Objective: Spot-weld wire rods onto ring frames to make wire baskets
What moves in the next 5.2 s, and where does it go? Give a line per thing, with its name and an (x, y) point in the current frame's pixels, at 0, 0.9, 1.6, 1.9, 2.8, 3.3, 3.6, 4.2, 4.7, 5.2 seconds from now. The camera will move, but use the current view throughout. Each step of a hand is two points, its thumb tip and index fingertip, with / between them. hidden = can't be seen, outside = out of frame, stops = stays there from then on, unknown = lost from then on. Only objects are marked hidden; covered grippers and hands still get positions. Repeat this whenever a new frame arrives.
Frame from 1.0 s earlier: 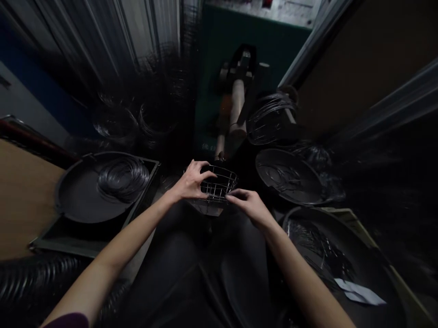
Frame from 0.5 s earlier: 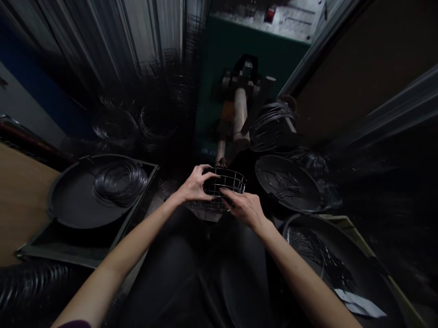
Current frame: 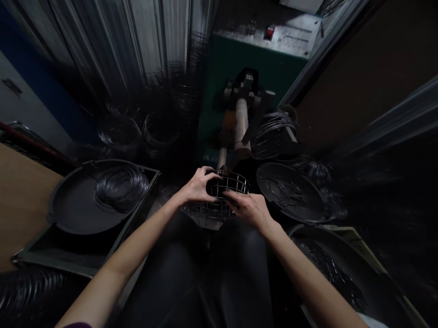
round wire basket: (223, 194) (219, 180) (218, 175) (215, 194) (222, 209) (226, 209) (223, 203) (223, 194) (223, 190) (220, 184)
left hand: (216, 202)/(221, 181) (220, 180)/(221, 162) (203, 181)/(192, 158) (198, 196)/(189, 168) (203, 209)/(210, 194) (208, 210)/(216, 194) (209, 210)/(213, 189) (213, 203)/(220, 182) (214, 195)/(220, 175) (217, 183)/(220, 164)
right hand: (227, 201)/(223, 193) (234, 179)/(234, 178) (260, 252)/(249, 248) (265, 251)/(255, 245) (221, 222)/(222, 220) (227, 222)/(223, 216) (225, 211)/(218, 204) (227, 202)/(223, 197) (228, 195)/(225, 189) (234, 182)/(232, 181)

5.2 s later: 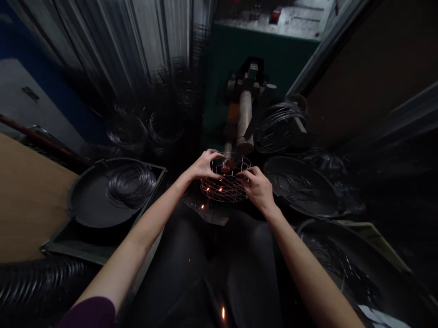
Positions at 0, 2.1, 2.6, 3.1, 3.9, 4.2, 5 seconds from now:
round wire basket: (226, 179) outside outside hidden hidden hidden hidden
round wire grid frame: hidden hidden hidden (209, 258) (224, 249) (224, 247) (222, 254)
wire ring with crossbars: hidden hidden hidden hidden (284, 127) (289, 187) (222, 252)
left hand: (223, 178)/(225, 159) outside outside (178, 245)/(179, 227) (205, 218)/(203, 210) (195, 207)/(207, 204) (199, 238)/(198, 222)

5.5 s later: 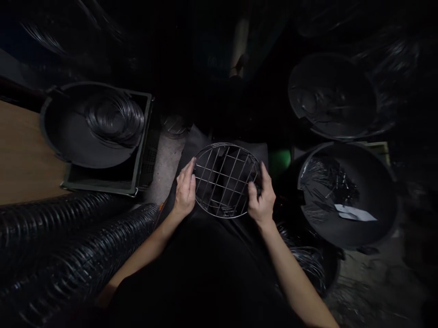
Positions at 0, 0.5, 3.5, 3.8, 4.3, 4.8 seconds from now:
round wire grid frame: (226, 180) (229, 181) (235, 186) (229, 185) (227, 181) (228, 178)
plain wire ring: hidden hidden (81, 127) (125, 152) (227, 180) (229, 178)
plain wire ring: hidden hidden (329, 127) (229, 186) (227, 181) (229, 178)
left hand: (193, 177)/(194, 158) (193, 182)/(194, 163) (33, 142)/(36, 133) (123, 146)/(128, 135) (209, 148)/(216, 141) (213, 146)/(217, 141)
right hand: (249, 182)/(263, 161) (252, 209)/(270, 193) (330, 168)/(330, 157) (221, 217)/(211, 214) (271, 198)/(268, 188) (256, 192)/(259, 181)

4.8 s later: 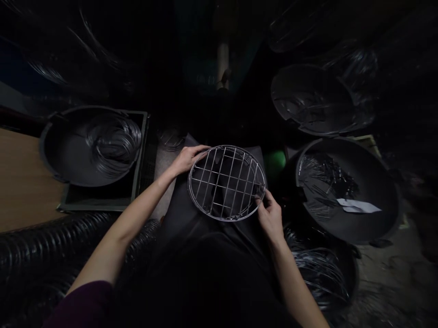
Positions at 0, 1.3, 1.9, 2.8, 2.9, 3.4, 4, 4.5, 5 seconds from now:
round wire grid frame: (227, 183) (226, 172) (231, 166) (226, 175) (227, 171) (228, 176) (212, 169) (219, 138) (227, 164)
left hand: (208, 153)/(211, 149) (202, 154)/(205, 146) (202, 154)/(207, 147) (206, 152)/(210, 144) (206, 152)/(210, 144) (205, 154)/(209, 147) (202, 130)/(202, 121) (207, 155)/(209, 83) (217, 179)/(216, 141)
right hand: (255, 194)/(257, 184) (247, 192)/(252, 179) (222, 209)/(253, 192) (253, 188)/(256, 176) (253, 188)/(255, 177) (228, 215)/(256, 192) (326, 195)/(321, 188) (313, 174)/(313, 174) (302, 171)/(306, 170)

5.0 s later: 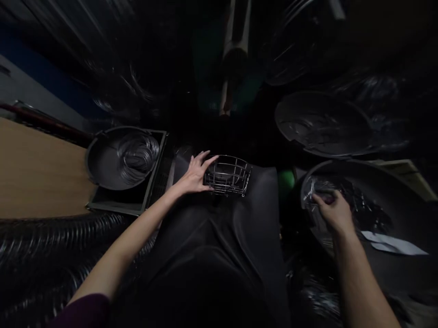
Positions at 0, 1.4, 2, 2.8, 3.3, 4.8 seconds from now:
round wire grid frame: (227, 176) (228, 128) (222, 122) (220, 118) (215, 117) (225, 126)
short wire rod: (313, 190) (223, 129) hidden hidden hidden hidden
left hand: (217, 189)/(217, 155) (216, 143)/(219, 115) (217, 138)/(217, 107) (220, 118)/(217, 88) (200, 130)/(183, 104) (216, 136)/(217, 112)
right hand: (309, 190)/(313, 190) (228, 139)/(219, 131) (228, 130)/(223, 124) (235, 100)/(242, 105) (256, 197)/(255, 201) (227, 134)/(221, 127)

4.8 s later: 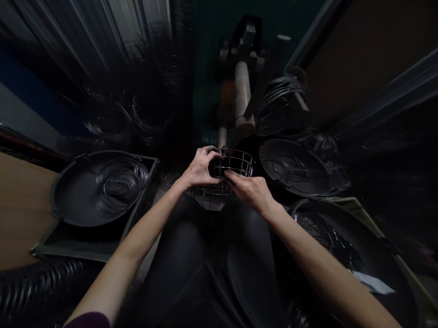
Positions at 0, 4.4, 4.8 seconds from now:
round wire grid frame: (227, 172) (219, 160) (213, 177)
left hand: (219, 180)/(221, 159) (203, 170)/(189, 142) (198, 190)/(187, 159)
right hand: (230, 180)/(223, 172) (302, 236)/(301, 236) (314, 236)/(313, 236)

